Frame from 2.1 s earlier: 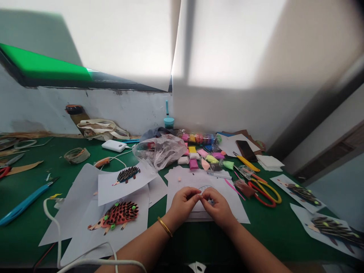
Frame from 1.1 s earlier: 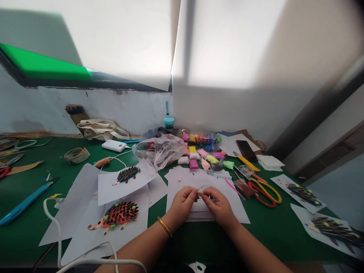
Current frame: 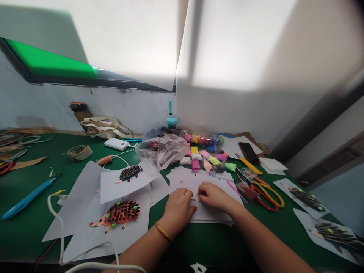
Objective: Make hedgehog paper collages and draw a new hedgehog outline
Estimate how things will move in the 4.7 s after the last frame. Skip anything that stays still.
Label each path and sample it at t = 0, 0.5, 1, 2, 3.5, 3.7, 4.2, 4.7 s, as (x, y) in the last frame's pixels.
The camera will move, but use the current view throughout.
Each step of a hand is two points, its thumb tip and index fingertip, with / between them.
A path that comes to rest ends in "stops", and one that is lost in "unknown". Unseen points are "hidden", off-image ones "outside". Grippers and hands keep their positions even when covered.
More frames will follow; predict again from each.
right hand: (201, 196)/(201, 199) (201, 194)/(200, 196) (207, 199)/(201, 196) (205, 201)/(198, 196) (205, 200)/(198, 194) (207, 199)/(199, 192) stops

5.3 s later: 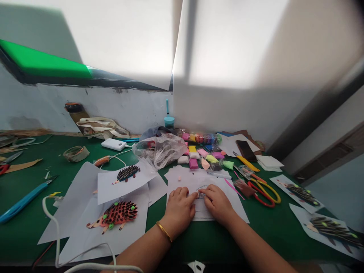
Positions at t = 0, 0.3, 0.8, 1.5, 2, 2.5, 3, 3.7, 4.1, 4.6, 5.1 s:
right hand: (206, 196)/(197, 191) (205, 197)/(197, 191) (206, 196)/(197, 191) (205, 198)/(197, 195) (203, 197)/(198, 198) (202, 198)/(199, 200) (203, 197)/(200, 201) (203, 197)/(197, 196) (203, 196)/(197, 193) stops

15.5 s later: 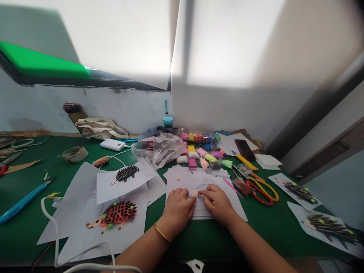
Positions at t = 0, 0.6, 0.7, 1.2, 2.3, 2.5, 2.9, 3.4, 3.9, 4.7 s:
left hand: (193, 206)/(197, 199) (194, 206)/(196, 199) (194, 206)/(196, 199) (190, 201)/(195, 193) (190, 201)/(194, 193) (190, 202)/(193, 192) (189, 201)/(193, 191) (189, 202)/(195, 197) (188, 201)/(195, 194) (179, 183)/(183, 180)
right hand: (205, 197)/(197, 193) (203, 199)/(195, 191) (203, 199)/(195, 191) (207, 194)/(198, 189) (205, 199)/(196, 195) (205, 199)/(196, 196) (204, 201)/(194, 197) (204, 200)/(195, 192) (206, 198)/(196, 193) (208, 195)/(199, 185)

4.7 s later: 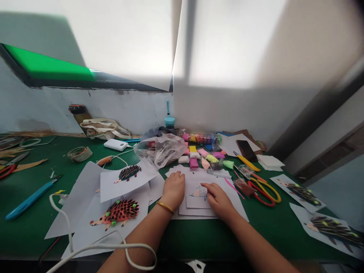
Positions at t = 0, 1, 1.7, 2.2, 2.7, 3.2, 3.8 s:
small peach clay lump: (181, 178) (199, 191) (188, 184) (189, 184) (189, 185) (189, 185) hidden
left hand: (180, 183)/(184, 180) (202, 192)/(200, 186) (189, 180)/(191, 181) (189, 184)/(191, 183) (189, 186)/(192, 185) (189, 187)/(192, 185) (186, 189)/(189, 189)
right hand: (209, 195)/(200, 185) (201, 193)/(200, 196) (204, 186)/(202, 188) (197, 194)/(194, 195) (197, 195)/(194, 196) (200, 200)/(192, 197) (200, 201)/(191, 196)

